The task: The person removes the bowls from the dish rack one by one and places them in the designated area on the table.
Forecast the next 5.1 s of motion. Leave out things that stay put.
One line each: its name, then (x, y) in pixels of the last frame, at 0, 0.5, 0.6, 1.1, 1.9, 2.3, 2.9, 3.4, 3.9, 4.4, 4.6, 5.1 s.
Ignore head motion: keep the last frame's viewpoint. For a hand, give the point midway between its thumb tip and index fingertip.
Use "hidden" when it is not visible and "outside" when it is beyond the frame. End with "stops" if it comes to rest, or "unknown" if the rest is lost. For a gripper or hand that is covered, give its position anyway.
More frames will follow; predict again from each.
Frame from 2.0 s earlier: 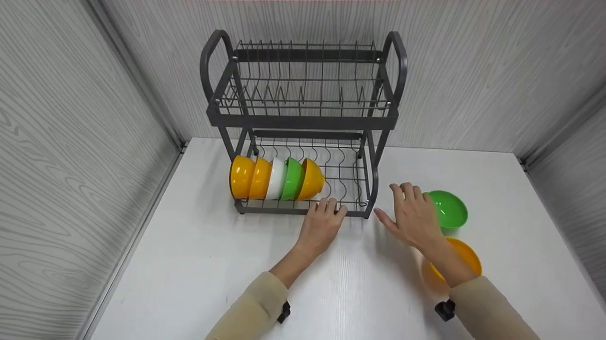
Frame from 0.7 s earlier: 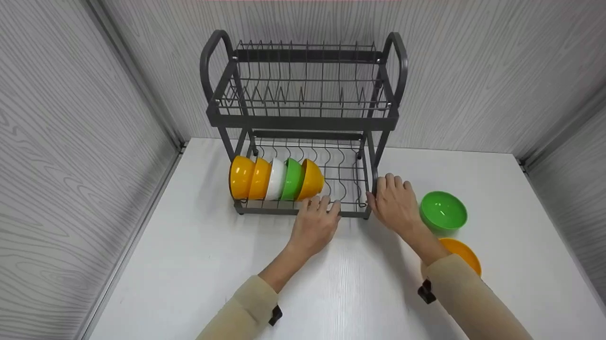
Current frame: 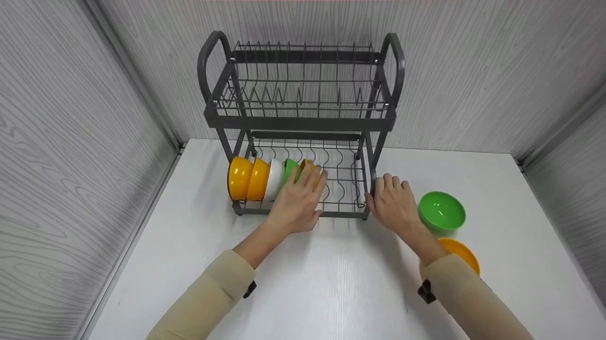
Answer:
orange plastic bowl: (309, 178) (309, 178) (309, 178) (310, 181) (313, 181) (314, 181) (318, 183) (325, 190) (330, 199) (333, 206) (335, 209) (340, 216)
left hand: (320, 186) (313, 179) (313, 178) (310, 174) (312, 177) (314, 178) (317, 178) (324, 185) (329, 195) (332, 202) (334, 206) (339, 213)

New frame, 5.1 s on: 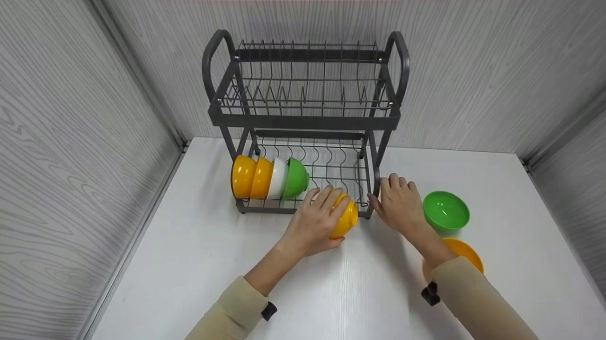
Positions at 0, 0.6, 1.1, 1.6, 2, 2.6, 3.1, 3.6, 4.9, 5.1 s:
orange plastic bowl: (343, 215) (348, 219) (355, 227) (360, 231) (361, 228) (366, 228) (368, 232) (370, 235) (381, 238) (386, 242)
left hand: (342, 212) (347, 216) (356, 224) (361, 232) (355, 233) (348, 236) (349, 246) (351, 248) (351, 235) (342, 222)
right hand: (373, 186) (373, 196) (363, 213) (355, 219) (360, 219) (368, 220) (370, 226) (372, 231) (372, 233) (378, 236)

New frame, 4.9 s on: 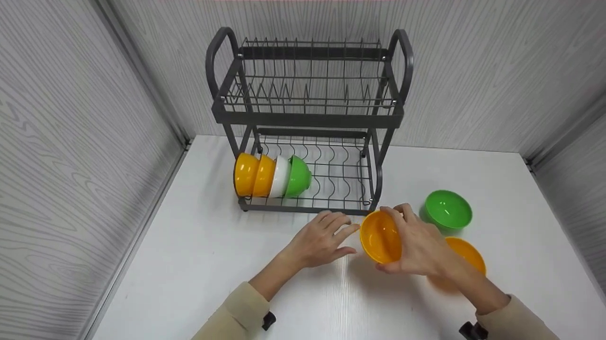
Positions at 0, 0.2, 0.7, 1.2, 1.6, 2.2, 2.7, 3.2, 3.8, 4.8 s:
orange plastic bowl: (383, 237) (388, 240) (407, 243) (429, 244) (450, 245) (461, 253) (463, 256) (462, 257) (460, 256) (457, 256)
left hand: (353, 233) (344, 220) (324, 203) stops
right hand: (374, 232) (379, 234) (399, 237) (420, 237) (442, 240) (454, 250) (454, 252) (454, 253) (452, 252) (449, 250)

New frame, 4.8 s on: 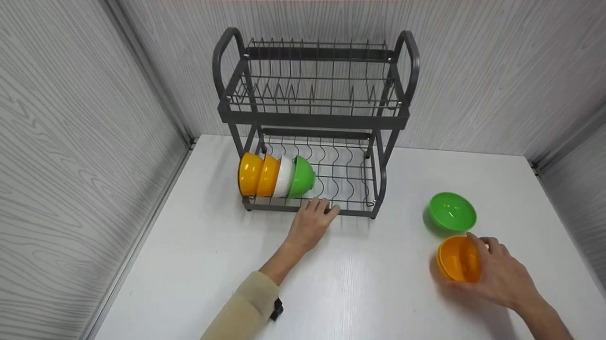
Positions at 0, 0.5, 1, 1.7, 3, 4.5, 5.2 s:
left hand: (325, 204) (326, 204) (326, 205) (326, 204) (324, 205) (314, 177) (308, 176)
right hand: (453, 253) (443, 233) (414, 211) (386, 192) (379, 185) stops

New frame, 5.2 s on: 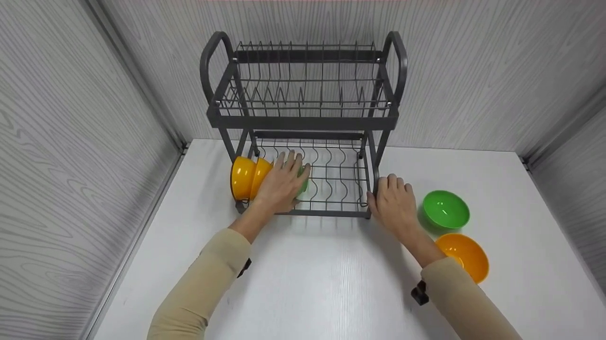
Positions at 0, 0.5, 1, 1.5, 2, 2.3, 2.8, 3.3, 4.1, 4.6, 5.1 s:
green plastic bowl: (298, 179) (299, 179) (300, 180) (302, 181) (308, 182) (313, 183) (319, 192) (325, 200) (335, 213) (340, 218) (342, 220)
left hand: (301, 179) (300, 179) (302, 179) (304, 178) (311, 178) (316, 180) (321, 189) (329, 197) (339, 212) (343, 217) (346, 220)
right hand: (373, 185) (373, 185) (372, 184) (373, 185) (373, 185) (373, 185) (372, 185) (372, 185) (372, 186) (371, 187) (367, 203)

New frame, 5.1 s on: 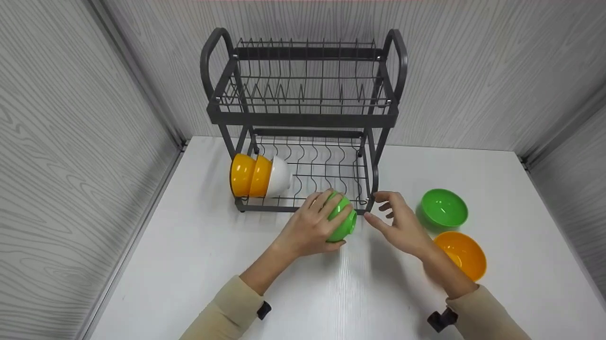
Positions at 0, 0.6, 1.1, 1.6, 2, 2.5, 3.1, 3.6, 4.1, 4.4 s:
green plastic bowl: (341, 217) (348, 224) (351, 227) (356, 225) (360, 225) (364, 227) (364, 230) (365, 230) (363, 232) (369, 232)
left hand: (344, 217) (352, 225) (355, 228) (350, 230) (343, 230) (344, 234) (343, 240) (348, 243) (350, 245) (348, 233)
right hand: (366, 200) (351, 212) (347, 215) (356, 216) (362, 217) (365, 220) (366, 225) (361, 227) (355, 226) (361, 226)

